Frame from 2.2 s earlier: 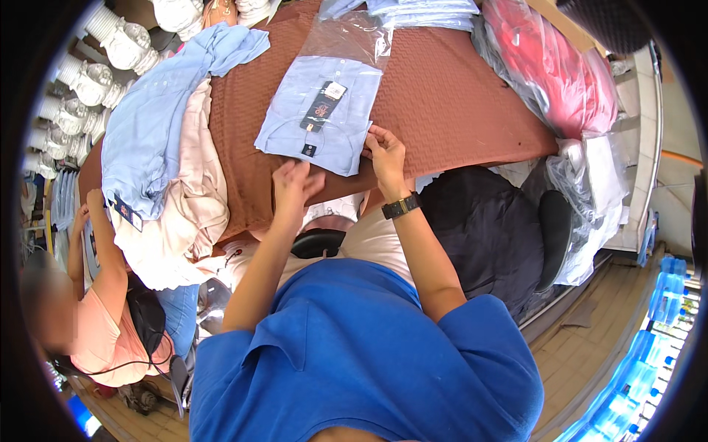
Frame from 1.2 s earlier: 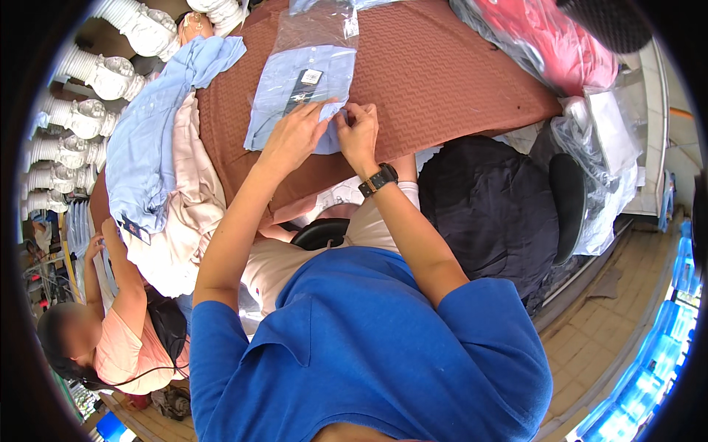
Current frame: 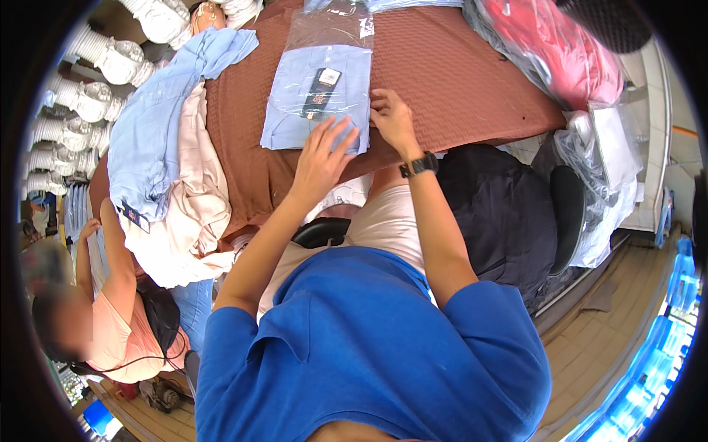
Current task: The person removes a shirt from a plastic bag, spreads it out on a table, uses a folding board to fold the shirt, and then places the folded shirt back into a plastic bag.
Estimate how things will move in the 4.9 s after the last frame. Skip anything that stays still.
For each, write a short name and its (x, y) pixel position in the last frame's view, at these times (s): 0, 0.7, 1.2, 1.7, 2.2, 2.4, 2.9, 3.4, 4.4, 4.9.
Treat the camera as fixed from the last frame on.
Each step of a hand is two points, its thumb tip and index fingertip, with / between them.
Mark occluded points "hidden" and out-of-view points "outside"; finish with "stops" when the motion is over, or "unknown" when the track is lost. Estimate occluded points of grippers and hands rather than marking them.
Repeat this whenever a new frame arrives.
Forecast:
folded light blue shirt: (320, 96) (318, 101) (319, 97) (320, 96) (317, 83) (320, 79) (325, 75) (327, 80) (322, 60) (336, 86)
clear plastic bag: (326, 63) (319, 62) (317, 54) (314, 53) (312, 52) (313, 54) (321, 68) (322, 83) (322, 70) (330, 101)
left hand: (346, 152)/(355, 128) (317, 132)/(323, 134) (323, 115)/(321, 122) (324, 116)/(321, 125) (327, 108)/(319, 97) (329, 103)/(322, 92) (331, 94)/(328, 92) (325, 105)/(326, 102) (321, 97)/(338, 59) (342, 144)/(339, 109)
right hand: (374, 107)/(376, 92) (346, 105)/(346, 101) (331, 101)/(331, 98) (330, 86)/(333, 84) (333, 100)/(329, 95) (338, 105)/(327, 96) (336, 127)/(330, 120) (334, 143)/(332, 140) (308, 174)/(307, 162) (346, 147)/(345, 133)

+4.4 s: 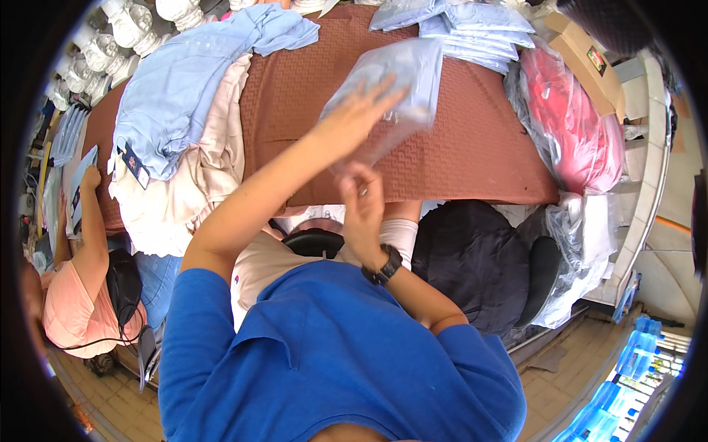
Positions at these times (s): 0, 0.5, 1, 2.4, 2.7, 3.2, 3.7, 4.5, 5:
folded light blue shirt: (389, 86) (381, 111) (370, 114) (382, 108) (382, 105) (382, 101) (382, 103) (382, 108) (381, 110)
clear plastic bag: (386, 95) (371, 123) (363, 125) (380, 121) (379, 118) (379, 115) (379, 118) (378, 122) (378, 125)
left hand: (370, 117)/(403, 91) (367, 167)/(377, 134) (345, 181)/(351, 156) (348, 153)/(357, 126) (342, 149)/(339, 132) (353, 138)/(348, 133) (355, 148)/(361, 141) (344, 131)/(353, 133) (317, 160)/(333, 146)
right hand: (341, 187)/(343, 175) (380, 173)/(382, 160) (398, 131)/(414, 106) (410, 157)/(416, 145) (409, 163)/(415, 145) (405, 159)/(409, 154) (346, 184)/(354, 163) (402, 158)/(400, 152) (424, 193)/(424, 170)

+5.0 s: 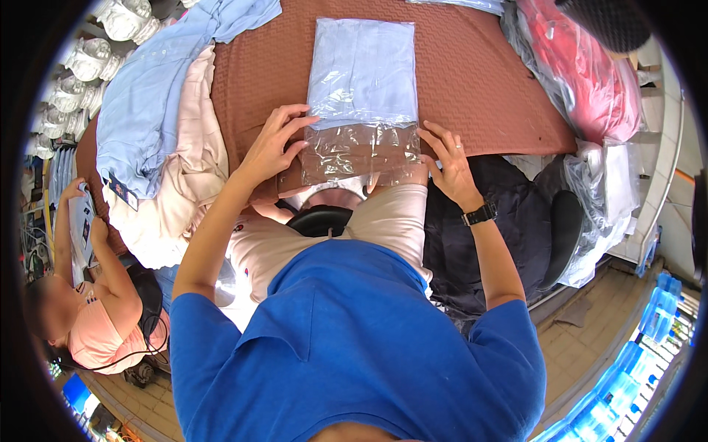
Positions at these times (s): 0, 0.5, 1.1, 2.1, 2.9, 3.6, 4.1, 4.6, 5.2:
clear plastic bag: (363, 88) (363, 79) (361, 77) (361, 86) (362, 77) (363, 75) (364, 75) stops
left hand: (303, 138)/(316, 120) (311, 127)/(311, 125) (308, 134)/(307, 128) (306, 139)/(310, 134) (306, 114)/(307, 116) (314, 101)/(311, 108) (314, 99)/(311, 106) (315, 96)/(305, 103) (368, 74)/(361, 44)
right hand: (427, 155)/(423, 130) (417, 138)/(416, 131) (417, 137)/(420, 129) (419, 145)/(414, 136) (419, 121)/(421, 124) (416, 111)/(420, 117) (415, 104)/(421, 110) (412, 97)/(422, 106) (376, 62)/(383, 40)

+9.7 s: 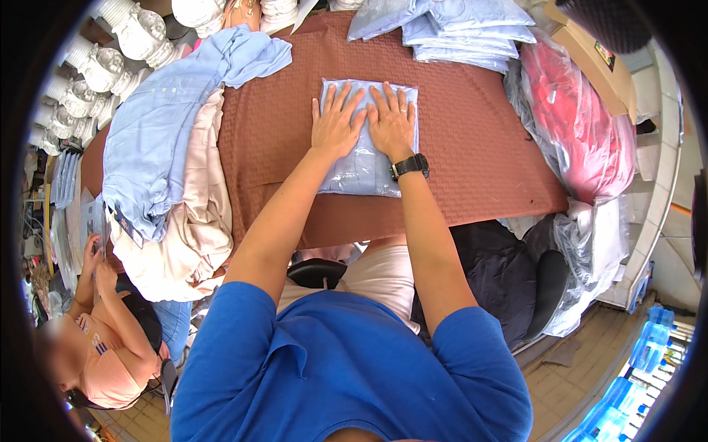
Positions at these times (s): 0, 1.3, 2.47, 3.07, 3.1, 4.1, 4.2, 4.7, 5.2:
left hand: (364, 112)/(363, 90) (359, 119)/(356, 96) (290, 139)/(298, 132) (361, 141)/(364, 116) (361, 141)/(364, 116) (361, 108)/(361, 88) (359, 105)/(359, 84) (351, 134)/(355, 111) (343, 126)/(335, 103)
right hand: (371, 107)/(375, 88) (374, 121)/(383, 100) (430, 158)/(426, 139) (370, 131)/(377, 109) (370, 132)/(377, 109) (371, 107)/(384, 88) (372, 105)/(385, 86) (360, 137)/(363, 113) (364, 135)/(373, 109)

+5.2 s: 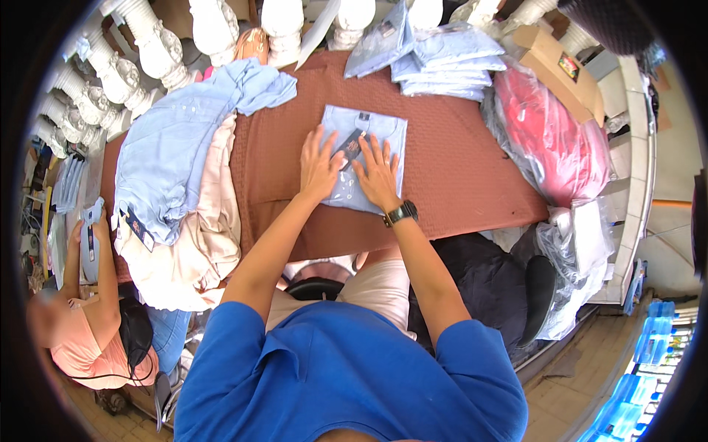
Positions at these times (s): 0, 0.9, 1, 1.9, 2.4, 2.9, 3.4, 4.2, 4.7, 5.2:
folded light blue shirt: (361, 158) (394, 190) (394, 190) (446, 152) (467, 29) (453, 41) stops
clear plastic bag: (361, 158) (394, 190) (394, 190) (446, 152) (467, 29) (453, 41) stops
loose light blue shirt: (171, 143) (171, 143) (171, 143) (171, 143) (171, 143) (171, 143) (171, 143) (200, 143) (325, 131) (347, 158)
left hand: (341, 154)/(334, 133) (340, 188)/(329, 177) (342, 189)/(331, 179) (311, 225)/(304, 210) (307, 237)/(298, 226) (307, 236)/(298, 225) (199, 208)/(188, 200) (213, 200)/(189, 174) (249, 159)/(233, 137) (279, 172)/(286, 153)
right hand: (359, 162)/(366, 139) (436, 222)/(445, 228) (433, 221)/(440, 227) (453, 169)/(451, 157) (473, 28)/(476, 29) (440, 64)/(458, 67) (333, 186)/(332, 179) (218, 147)/(211, 136) (405, 83)/(376, 76) (452, 180)/(460, 169)

